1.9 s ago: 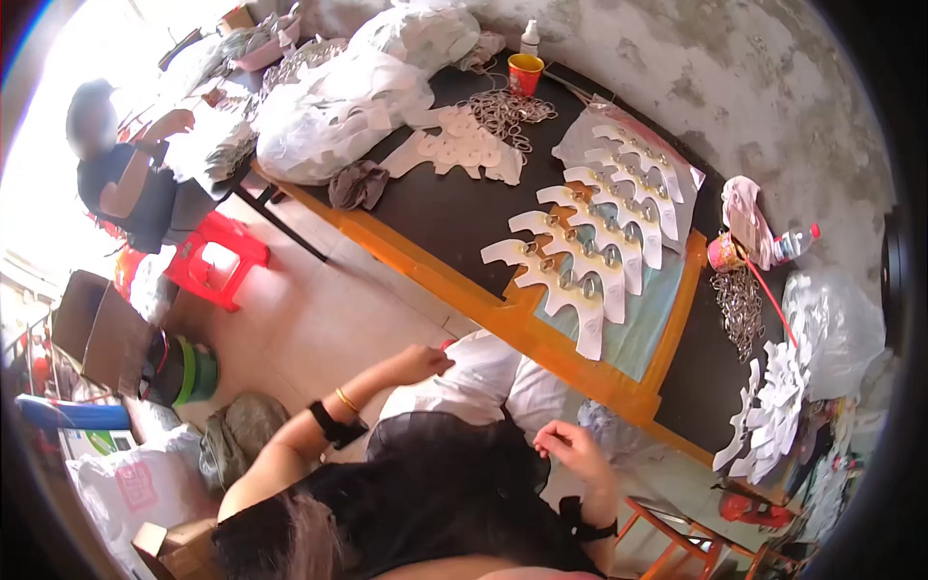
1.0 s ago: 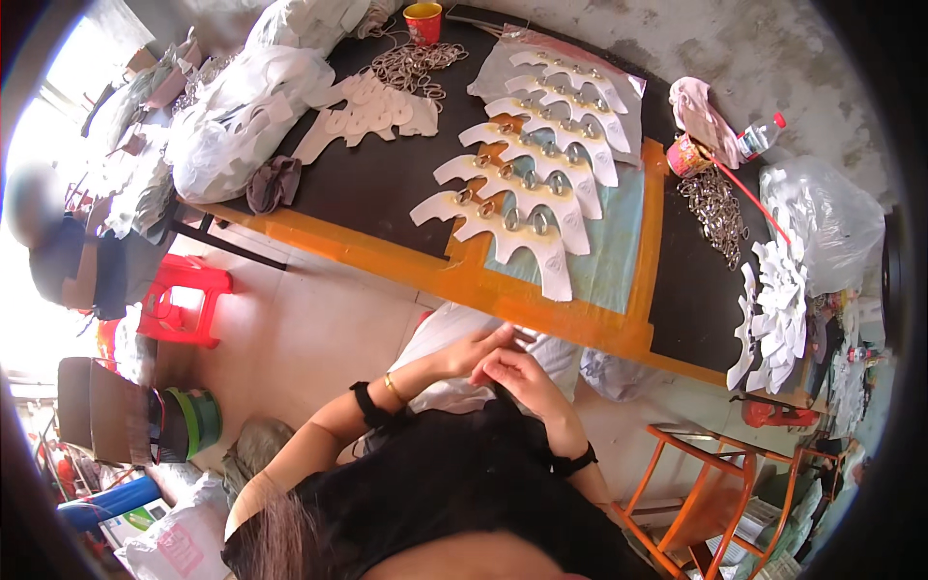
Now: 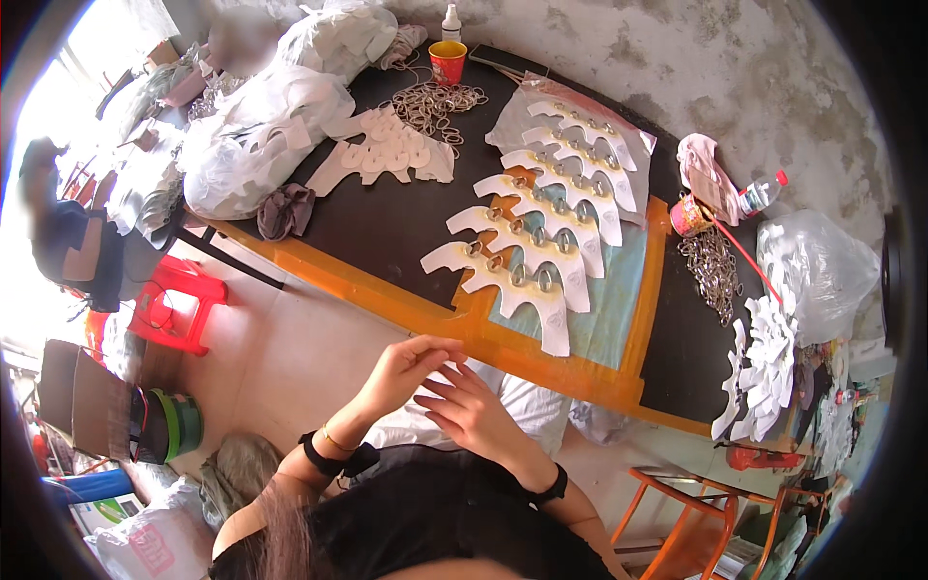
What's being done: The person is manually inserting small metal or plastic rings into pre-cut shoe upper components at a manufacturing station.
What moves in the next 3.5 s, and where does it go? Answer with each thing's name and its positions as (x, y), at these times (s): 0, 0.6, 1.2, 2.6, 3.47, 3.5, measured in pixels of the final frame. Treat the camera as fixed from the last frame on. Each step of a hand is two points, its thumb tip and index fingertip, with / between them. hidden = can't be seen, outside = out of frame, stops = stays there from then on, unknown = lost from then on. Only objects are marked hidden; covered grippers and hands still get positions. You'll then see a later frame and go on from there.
white shoe upper piece with four metal rings: (583, 152) (583, 152) (583, 152) (585, 153) (609, 161) (616, 167)
left hand: (439, 349)/(453, 351) (437, 352)/(451, 366) (432, 366)/(438, 361) (548, 127)/(539, 134) (576, 123)/(570, 130) (578, 129)/(572, 136)
right hand: (432, 414)/(419, 400) (437, 413)/(426, 401) (557, 421)/(547, 407) (625, 194)/(624, 182) (659, 186)/(650, 185) (666, 190)/(656, 188)

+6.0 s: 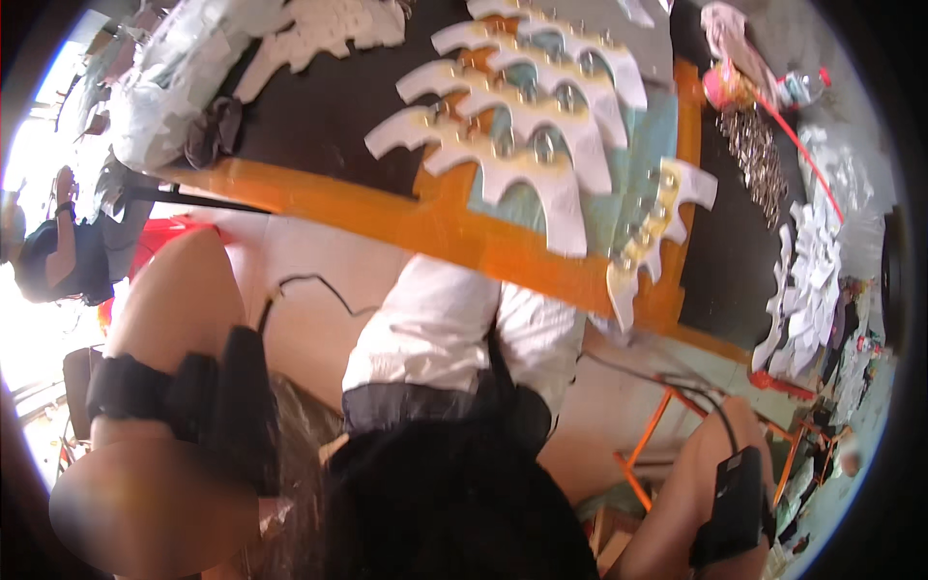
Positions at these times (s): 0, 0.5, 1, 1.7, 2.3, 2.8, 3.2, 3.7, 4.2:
white shoe upper piece with four metal rings: (654, 228) (654, 228) (654, 228) (654, 228) (637, 275) (639, 277) (641, 294) (631, 285) (633, 283)

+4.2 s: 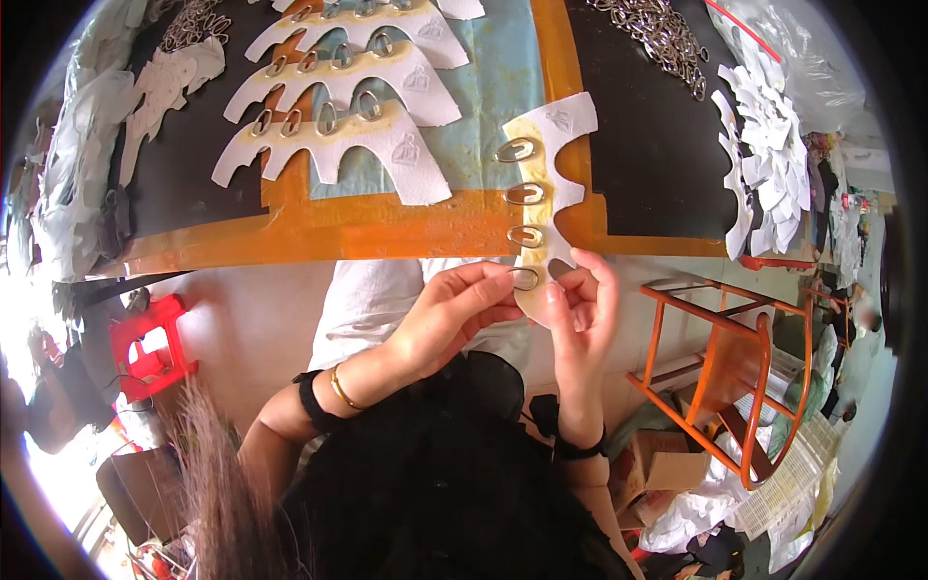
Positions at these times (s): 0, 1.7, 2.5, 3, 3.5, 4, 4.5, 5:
left hand: (495, 269)/(526, 278) (490, 280)/(506, 272) (493, 279)/(514, 270) (498, 288)/(506, 272) (495, 276)/(514, 273) (497, 273)/(513, 276) (488, 273)/(501, 280) (493, 277)/(506, 277)
right hand: (549, 290)/(571, 252) (542, 280)/(570, 232) (521, 280)/(528, 270) (518, 279)/(529, 273) (515, 284)/(529, 281) (530, 288)/(541, 282) (523, 283)/(533, 270) (513, 283)/(522, 279)

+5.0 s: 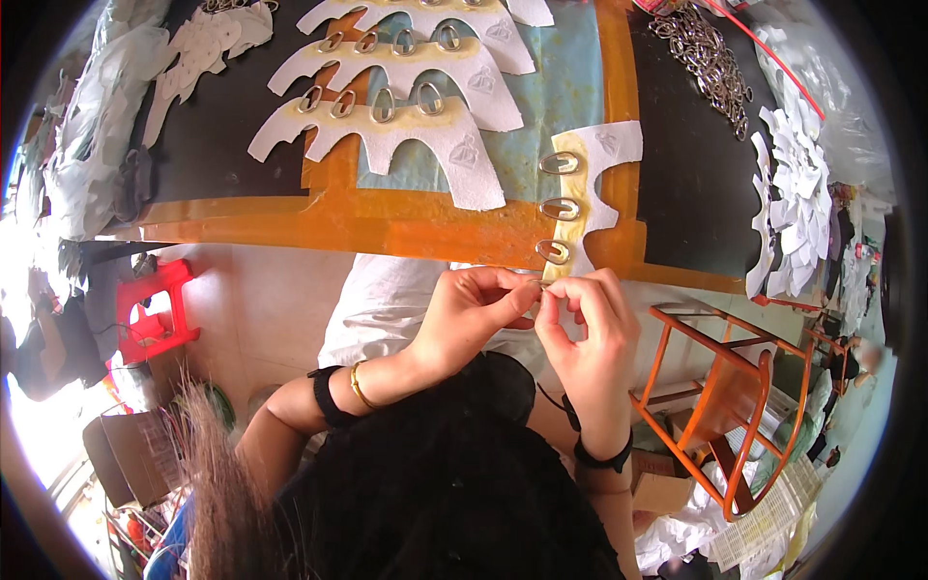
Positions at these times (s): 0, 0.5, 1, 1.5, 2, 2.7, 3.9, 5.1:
white shoe upper piece with four metal rings: (574, 215) (573, 218) (574, 219) (570, 223) (584, 235) (590, 235) (621, 228) (599, 222)
left hand: (530, 288)/(541, 289) (530, 297)/(538, 289) (529, 301)/(536, 286) (534, 301)/(537, 291) (555, 306)/(557, 298) (585, 310)/(591, 306) (630, 282)/(640, 286) (594, 290)/(590, 288)
right hand: (549, 297)/(560, 294) (554, 288)/(565, 284) (553, 289)/(564, 282) (551, 294)/(563, 288) (602, 312)/(627, 319) (602, 315)/(609, 305) (636, 308)/(654, 303) (610, 296)/(620, 296)

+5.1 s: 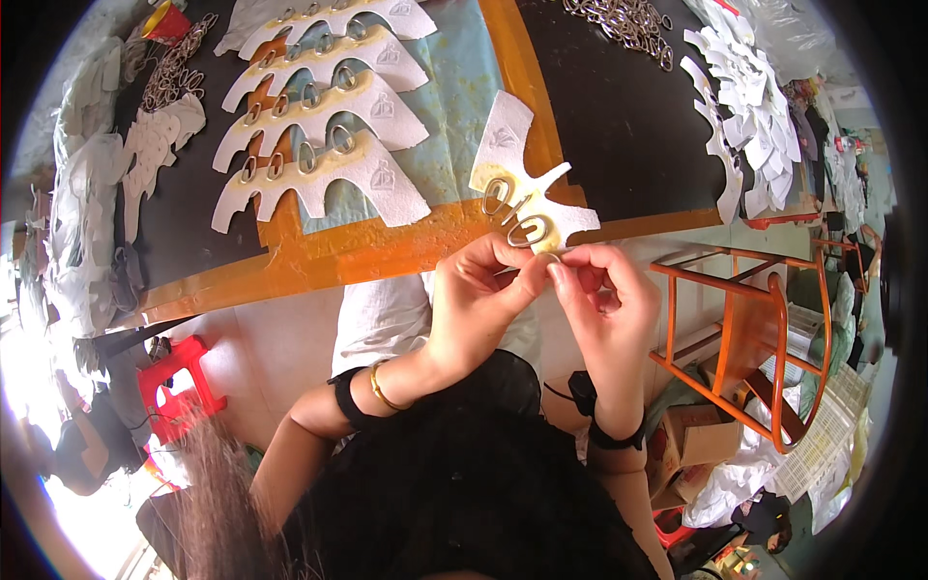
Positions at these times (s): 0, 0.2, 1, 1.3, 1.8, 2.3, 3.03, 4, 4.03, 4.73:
left hand: (541, 266)/(538, 266) (541, 271)/(538, 266) (545, 274)/(541, 261) (554, 280)/(549, 264) (559, 254)/(543, 250) (564, 263)/(551, 259) (564, 256)/(548, 258) (563, 248)/(552, 243) (564, 251)/(554, 243) (572, 248)/(556, 244)
right hand: (560, 268)/(569, 265) (559, 267)/(573, 264) (562, 265)/(578, 266) (568, 271)/(584, 275) (572, 271)/(586, 269) (585, 259)/(590, 260) (584, 267)/(594, 269) (589, 247)/(586, 254) stops

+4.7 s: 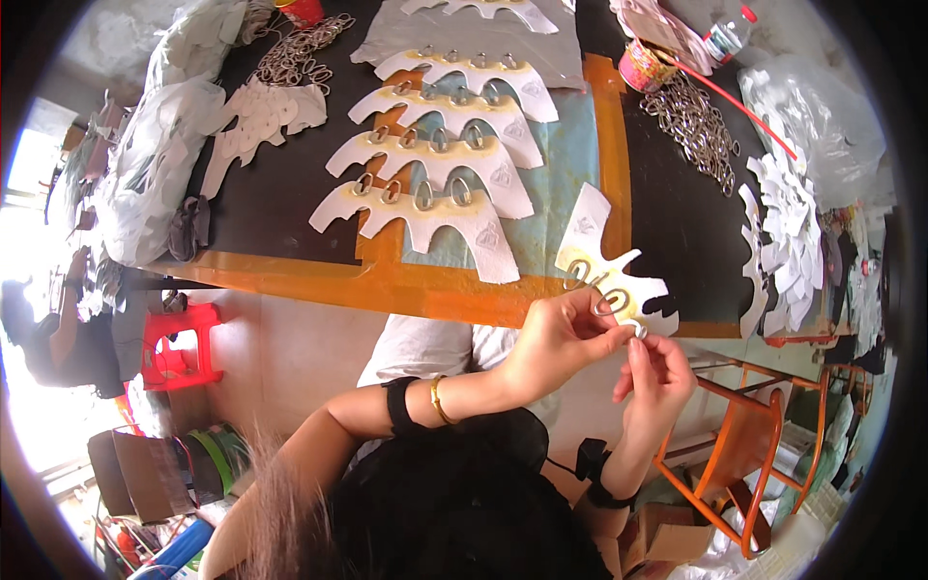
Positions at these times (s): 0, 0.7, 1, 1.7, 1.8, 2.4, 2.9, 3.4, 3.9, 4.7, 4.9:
white shoe upper piece with four metal rings: (609, 278) (607, 270) (609, 270) (611, 266) (611, 264) (620, 275) (622, 255) (611, 252) (610, 254) (606, 251) (605, 249)
left hand: (622, 333)/(610, 328) (627, 319)/(614, 316) (619, 316)/(611, 315) (625, 314)/(614, 309) (626, 312)/(618, 307) (621, 301)/(628, 317) (631, 286)/(630, 297) (623, 302)/(611, 304) (620, 299)/(614, 298) (619, 305)/(609, 290) (613, 313)/(604, 289)
right hand: (634, 341)/(634, 340) (635, 339)/(630, 347) (631, 337)/(630, 350) (635, 324)/(630, 337) (636, 321)/(628, 325) (620, 335)/(628, 320) (632, 351)/(629, 337) (629, 322)/(646, 320) (632, 320)/(641, 325) (620, 314)/(633, 322) (631, 308)/(651, 302)

